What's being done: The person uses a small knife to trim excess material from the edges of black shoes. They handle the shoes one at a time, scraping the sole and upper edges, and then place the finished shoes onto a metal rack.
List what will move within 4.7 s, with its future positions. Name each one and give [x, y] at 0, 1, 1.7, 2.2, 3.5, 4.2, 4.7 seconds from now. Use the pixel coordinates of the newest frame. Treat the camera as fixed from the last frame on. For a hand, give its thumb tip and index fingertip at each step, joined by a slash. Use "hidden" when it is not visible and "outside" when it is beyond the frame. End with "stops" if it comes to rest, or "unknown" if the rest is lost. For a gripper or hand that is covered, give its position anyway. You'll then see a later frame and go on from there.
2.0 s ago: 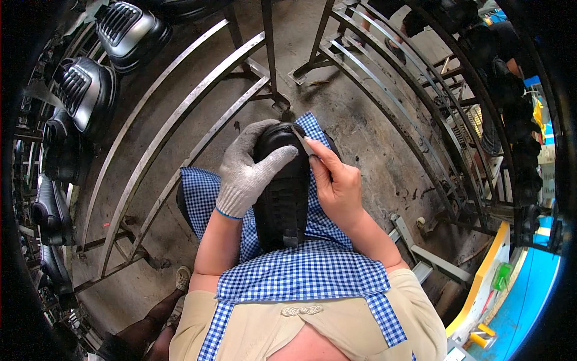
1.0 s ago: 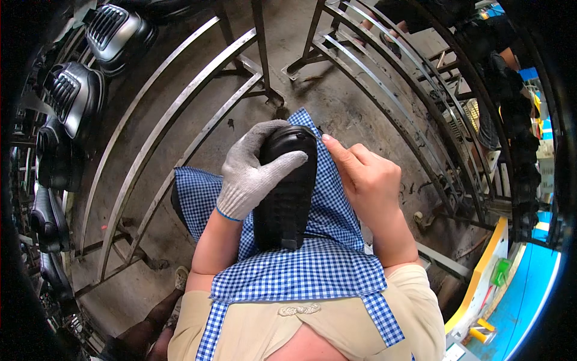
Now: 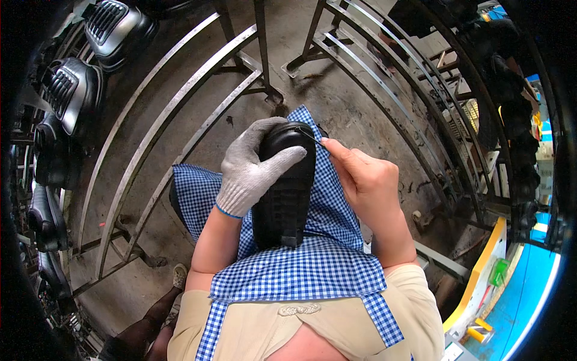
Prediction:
black lace-up shoe: [283, 186] [306, 184] [348, 182] [335, 160] [345, 175] [347, 177] [350, 172]
small trimming knife: [318, 142] [368, 133] [390, 138] [376, 118] hidden [508, 291] [432, 151]
left hand: [303, 153]/[286, 127] [324, 152]/[320, 124] [369, 157]/[363, 134] [347, 130]/[353, 111] [367, 135]/[374, 126] [366, 139]/[370, 127] [365, 143]/[370, 129]
right hand: [335, 162]/[327, 140] [348, 145]/[350, 125] [376, 146]/[375, 144] [358, 117]/[359, 115] [500, 280]/[501, 282] [503, 300]/[500, 298] [428, 152]/[419, 149]

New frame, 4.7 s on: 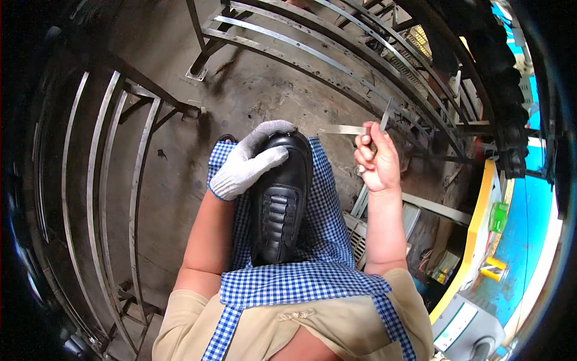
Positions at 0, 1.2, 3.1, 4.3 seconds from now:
small trimming knife: [384, 122] hidden hidden [376, 153]
long thin metal strip: [345, 130] [315, 148] [323, 141] [316, 141]
right hand: [378, 125]/[365, 125] [336, 170]/[338, 161] [348, 162]/[347, 153] [340, 157]/[341, 147]

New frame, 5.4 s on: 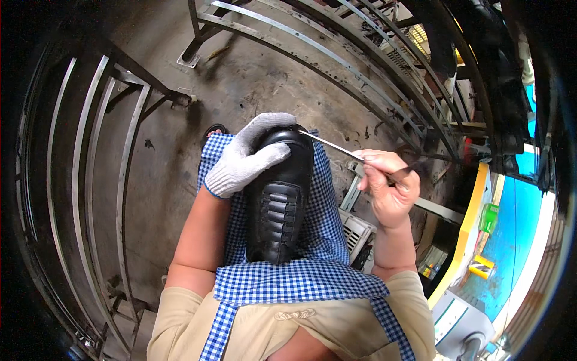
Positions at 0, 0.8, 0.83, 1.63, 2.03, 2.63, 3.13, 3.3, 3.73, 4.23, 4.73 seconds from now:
black lace-up shoe: [279, 196] [267, 191] [267, 190] [264, 191] [279, 199] [281, 200] [281, 199] [281, 199] [281, 198] [281, 200] [269, 195]
small trimming knife: [401, 173] hidden hidden hidden hidden [371, 112] [327, 187] [326, 183] [349, 180] [475, 241] [506, 259]
long thin metal strip: [334, 147] hidden hidden hidden [412, 140] [325, 124] [318, 152] [324, 150] [323, 151] [358, 149] hidden
left hand: [287, 154]/[291, 123] [267, 136]/[271, 110] [267, 134]/[271, 109] [266, 137]/[270, 110] [290, 146]/[290, 121] [295, 151]/[294, 124] [296, 151]/[294, 124] [296, 152]/[294, 125] [295, 152]/[294, 124] [295, 154]/[296, 125] [268, 140]/[273, 114]
right hand: [363, 168]/[364, 160] [497, 248]/[497, 243] [497, 251]/[496, 247] [493, 238]/[492, 235] [432, 149]/[424, 146] [360, 119]/[348, 119] [334, 178]/[334, 169] [335, 179]/[336, 168] [336, 175]/[342, 165] [389, 164]/[384, 158] [503, 250]/[501, 251]

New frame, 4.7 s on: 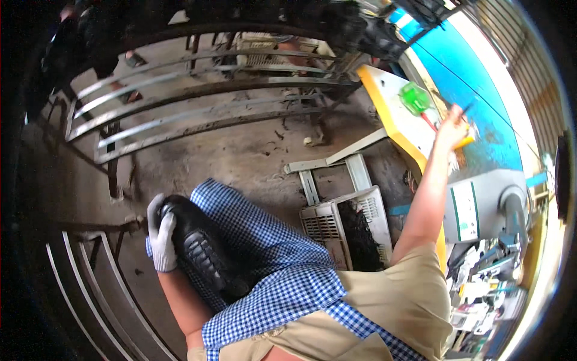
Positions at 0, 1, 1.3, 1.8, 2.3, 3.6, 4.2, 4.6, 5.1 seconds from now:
black lace-up shoe: [202, 248] [191, 254] [187, 253] [187, 255] [187, 255] [196, 258] [207, 255] [206, 260] [208, 270]
small trimming knife: [466, 109] [186, 207] [187, 204] [186, 204] [185, 204] [196, 203] [203, 198] [223, 194] [239, 203]
left hand: [170, 216]/[163, 197] [181, 223]/[167, 203] [181, 223]/[168, 203] [182, 224]/[165, 205] [181, 226]/[164, 207] [194, 232]/[176, 211] [212, 227]/[194, 205] [210, 241]/[189, 212] [211, 254]/[183, 222]
right hand: [454, 106]/[455, 109] [216, 202]/[188, 204] [216, 199]/[188, 201] [211, 202]/[186, 199] [208, 210]/[186, 202] [227, 192]/[199, 200] [235, 186]/[206, 193] [249, 187]/[228, 189] [258, 206]/[237, 202]

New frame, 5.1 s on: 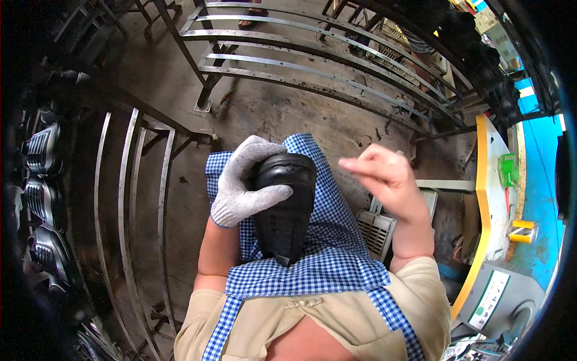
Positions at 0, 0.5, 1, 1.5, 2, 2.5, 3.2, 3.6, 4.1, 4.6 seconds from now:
black lace-up shoe: [285, 208] [284, 218] [280, 218] [274, 219] [181, 258] [166, 352] [86, 350] stops
small trimming knife: [343, 167] [311, 177] [303, 180] [308, 180] hidden hidden [113, 337] [106, 304] [120, 277] [165, 236]
left hand: [290, 196]/[282, 154] [289, 203]/[282, 161] [278, 202]/[271, 162] [275, 201]/[266, 161] [155, 238]/[139, 202] [164, 358]/[142, 340] [104, 358]/[106, 356] outside [160, 356]/[154, 352] [157, 338]/[151, 332]
right hand: [356, 179]/[343, 165] [340, 186]/[321, 176] [326, 193]/[313, 179] [336, 191]/[320, 179] [296, 248]/[279, 192] [217, 337]/[156, 296] [132, 347]/[105, 337] [120, 317]/[119, 312] [127, 284]/[142, 290] [166, 245]/[178, 251]

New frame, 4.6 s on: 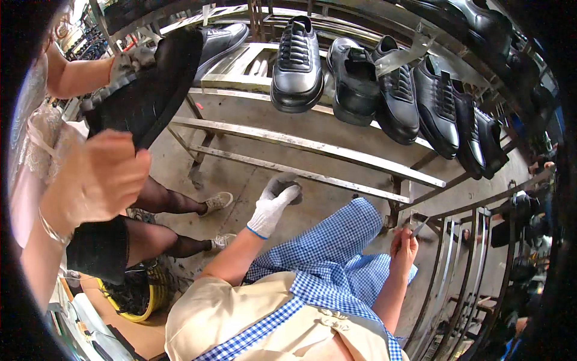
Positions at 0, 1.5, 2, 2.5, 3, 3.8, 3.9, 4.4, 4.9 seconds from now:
small trimming knife: [417, 230] hidden hidden hidden hidden [462, 184] hidden hidden hidden
wheeled metal shoe rack: [311, 99] [308, 93] [325, 91] [321, 102] [362, 105] [362, 106] [408, 124] [417, 105] [417, 105]
left hand: [294, 189]/[294, 179] [293, 145]/[300, 149] [295, 137]/[301, 140] [291, 137]/[301, 142] [277, 127]/[282, 127] [276, 128]/[282, 130] [296, 143]/[300, 146] [317, 204]/[319, 204] [424, 225]/[432, 213]
right hand: [408, 229]/[397, 235] [480, 179]/[475, 175] [479, 175]/[472, 174] [474, 178]/[471, 182] [471, 178]/[461, 181] [460, 176]/[453, 174] [455, 177]/[451, 173] [434, 200]/[435, 191] [446, 254]/[441, 251]

